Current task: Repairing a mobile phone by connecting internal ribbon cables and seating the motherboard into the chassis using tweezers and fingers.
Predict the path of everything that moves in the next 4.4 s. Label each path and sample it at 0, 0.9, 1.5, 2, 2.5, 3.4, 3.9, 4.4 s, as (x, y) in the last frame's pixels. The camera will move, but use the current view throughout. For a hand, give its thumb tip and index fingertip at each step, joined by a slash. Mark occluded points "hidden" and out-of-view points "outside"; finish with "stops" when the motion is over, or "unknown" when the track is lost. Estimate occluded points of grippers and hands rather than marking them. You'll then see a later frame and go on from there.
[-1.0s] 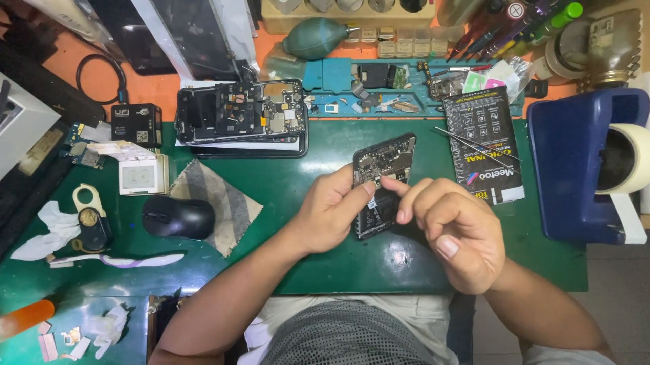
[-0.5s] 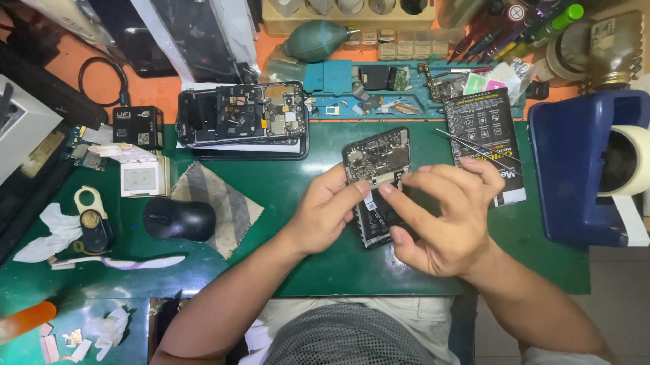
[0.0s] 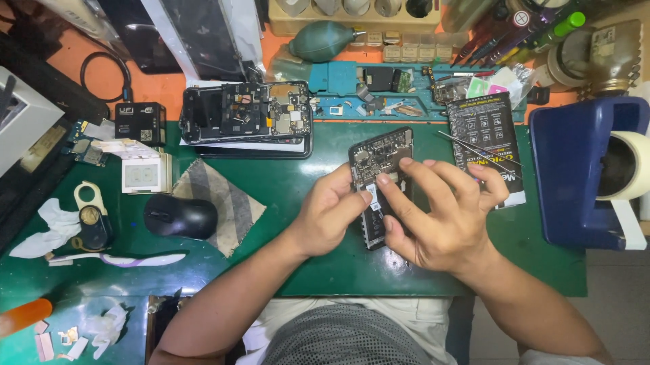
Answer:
opened phone with exposed motherboard and battery: (383, 187) (381, 185) (391, 193) (393, 199) (394, 198) (312, 153) (309, 247) (310, 252)
metal tweezers: (480, 151) (480, 151) (480, 151) (480, 151) (480, 151) (485, 159) (461, 238) (461, 238)
left hand: (371, 193)/(390, 162) (367, 169)/(379, 163) (387, 180)/(398, 182) (386, 196)/(403, 189) (389, 196)/(404, 189) (298, 157)/(292, 115) (303, 244)/(285, 209) (306, 247)/(289, 210)
right hand: (388, 219)/(381, 181) (420, 184)/(423, 137) (445, 263)/(438, 232) (460, 262)/(445, 237) (460, 269)/(444, 245) (499, 180)/(505, 174) (372, 271)/(385, 227) (416, 305)/(409, 300)

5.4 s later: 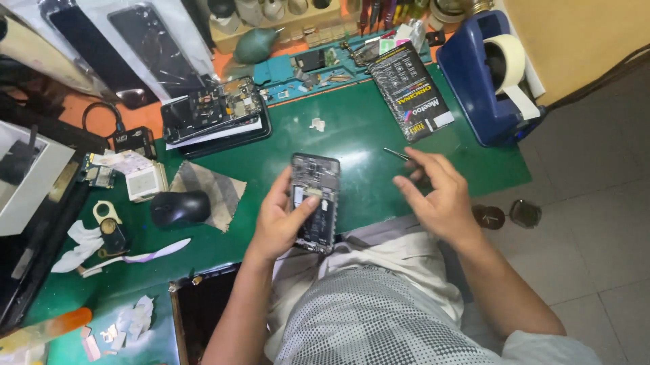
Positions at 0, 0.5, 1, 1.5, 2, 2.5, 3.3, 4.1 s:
opened phone with exposed motherboard and battery: (315, 203) (401, 176) (405, 167) (417, 152) (434, 136) (391, 148) hidden hidden
black Meetoo packaging pouch: (410, 91) (410, 91) (429, 90) (317, 118) (328, 178) (328, 182) (326, 197) (268, 190)
left hand: (316, 197)/(304, 160) (413, 95)/(445, 55) (408, 87)/(476, 59) (301, 115)/(354, 82) (325, 208)/(319, 143) (326, 214)/(323, 147) (340, 213)/(321, 161) (282, 199)/(262, 162)
right hand: (399, 181)/(407, 149) (430, 167)/(422, 164) (431, 161)/(428, 157) (449, 158)/(447, 149) (475, 126)/(464, 112) (418, 144)/(430, 117) (369, 183)/(349, 163) (321, 135)/(326, 131)

